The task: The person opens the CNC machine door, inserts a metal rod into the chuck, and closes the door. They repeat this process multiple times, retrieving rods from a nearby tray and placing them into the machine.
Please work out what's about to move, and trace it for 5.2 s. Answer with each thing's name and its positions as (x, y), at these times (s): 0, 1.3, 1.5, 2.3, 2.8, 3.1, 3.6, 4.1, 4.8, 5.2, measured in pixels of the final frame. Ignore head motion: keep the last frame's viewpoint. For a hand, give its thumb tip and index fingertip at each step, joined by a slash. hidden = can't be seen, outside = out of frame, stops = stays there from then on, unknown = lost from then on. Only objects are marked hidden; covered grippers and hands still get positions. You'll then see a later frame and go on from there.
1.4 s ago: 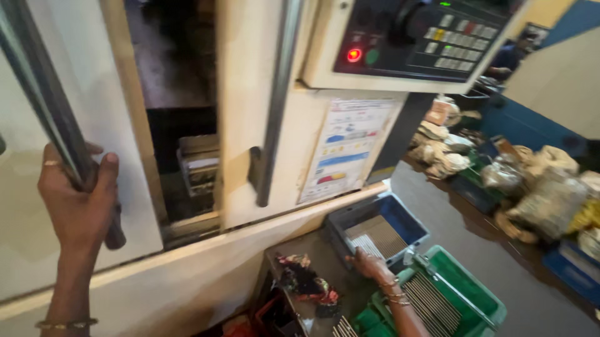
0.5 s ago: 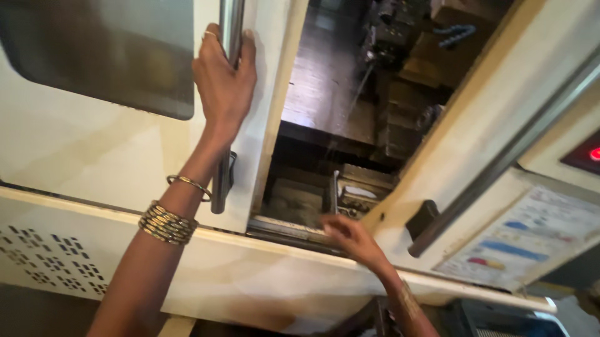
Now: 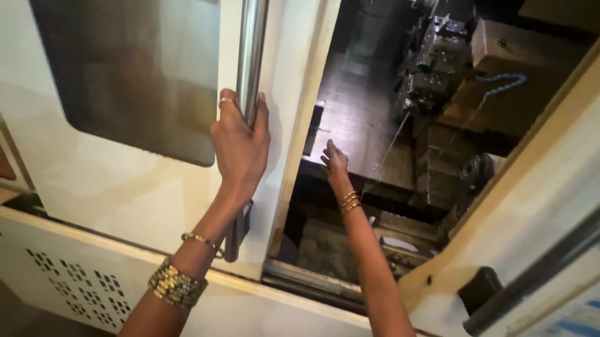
thin metal rod: (323, 130) (342, 144) (324, 137) (321, 130) (324, 131) (321, 129) (320, 128) (319, 129) (334, 127) (334, 127)
left hand: (261, 96)/(246, 107) (242, 96)/(229, 107) (241, 96)/(228, 107) (241, 95)/(228, 105) (237, 95)/(223, 106) (237, 94)/(222, 107) (232, 93)/(218, 104) (236, 93)/(221, 101) unknown
right hand: (330, 141)/(329, 145) (351, 132)/(349, 129) (327, 144)/(330, 143) (330, 126)/(344, 117) (342, 133)/(343, 132) (333, 132)/(336, 130) (326, 144)/(334, 128) (323, 149)/(334, 130) (358, 238)/(357, 222) outside

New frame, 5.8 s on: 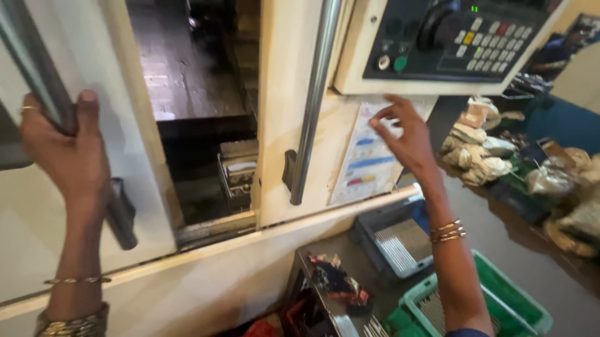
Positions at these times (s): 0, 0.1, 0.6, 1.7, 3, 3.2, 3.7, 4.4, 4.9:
cream sliding machine door with window and steel handle: (70, 140) (103, 148) (176, 154) (99, 157) (98, 178) stops
red and black patterned rag: (337, 281) (337, 281) (337, 281) (348, 274) (311, 246) (299, 254) (284, 294) (280, 293) (310, 254)
left hand: (90, 97)/(74, 117) (133, 109)/(117, 130) (247, 143)/(234, 159) (260, 156)/(246, 150) (274, 226)/(245, 215) (296, 267)/(280, 267) (278, 272)/(288, 285) (261, 272)/(267, 288) (241, 273)/(245, 272)
right hand: (367, 131)/(376, 125) (353, 166)/(362, 155) (335, 268)/(335, 249) (330, 259)/(342, 259) (331, 227)/(316, 234) (319, 243)/(302, 254) (283, 313)/(283, 304) (299, 309)/(285, 287) (331, 256)/(329, 241)

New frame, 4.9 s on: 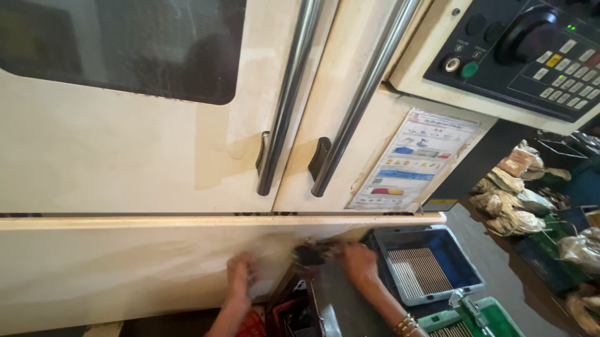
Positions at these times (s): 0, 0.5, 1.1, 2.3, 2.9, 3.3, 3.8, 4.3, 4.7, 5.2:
left hand: (244, 254)/(247, 254) (274, 129)/(257, 116) (309, 119)/(294, 135) (307, 119)/(295, 130) stops
right hand: (336, 261)/(338, 245) (337, 279)/(345, 255) (332, 288)/(338, 258) (331, 290)/(340, 266) (331, 290)/(340, 265) (331, 290)/(341, 266) (331, 291)/(338, 260) stops

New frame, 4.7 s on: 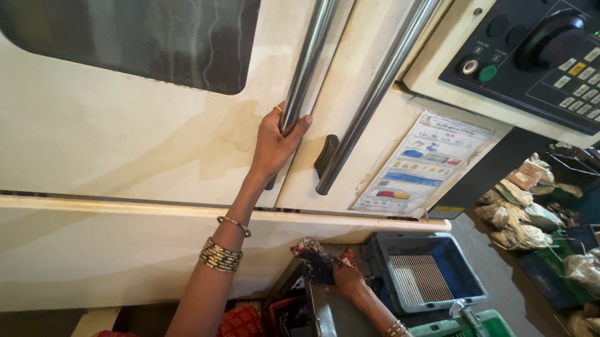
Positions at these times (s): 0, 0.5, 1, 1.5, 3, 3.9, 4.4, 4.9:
right hand: (327, 292)/(336, 259) (327, 291)/(336, 260) (327, 290)/(336, 261) (327, 290)/(336, 259) (321, 274)/(326, 253) (323, 279)/(334, 266) (331, 268)/(338, 261) (318, 274)/(327, 262)

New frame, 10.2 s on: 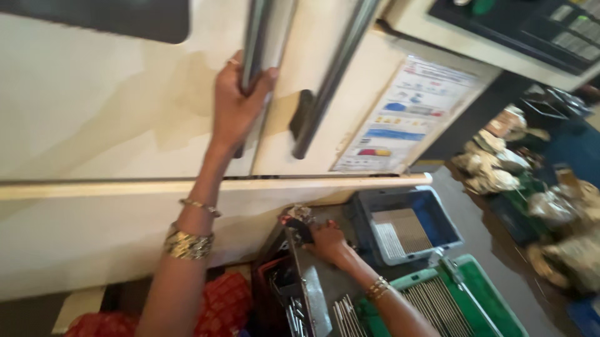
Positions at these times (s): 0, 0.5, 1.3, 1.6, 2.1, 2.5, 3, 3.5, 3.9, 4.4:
cream sliding machine door with window and steel handle: (131, 89) (131, 89) (131, 89) (131, 89) (131, 89) (131, 89) outside (145, 0) (65, 1) (122, 3)
left hand: (274, 71)/(266, 74) (268, 70)/(249, 83) (267, 72)/(255, 92) (255, 76)/(244, 90) (258, 77)/(246, 98) (254, 80)/(238, 102) (241, 77)/(226, 100) (170, 54)/(160, 80) (133, 37)/(119, 70) (177, 50)/(161, 81)
right hand: (303, 249)/(314, 229) (301, 250)/(310, 229) (304, 245)/(311, 232) (306, 245)/(314, 232) (308, 244)/(317, 237) (308, 247)/(319, 238) (311, 241)/(322, 229) stops

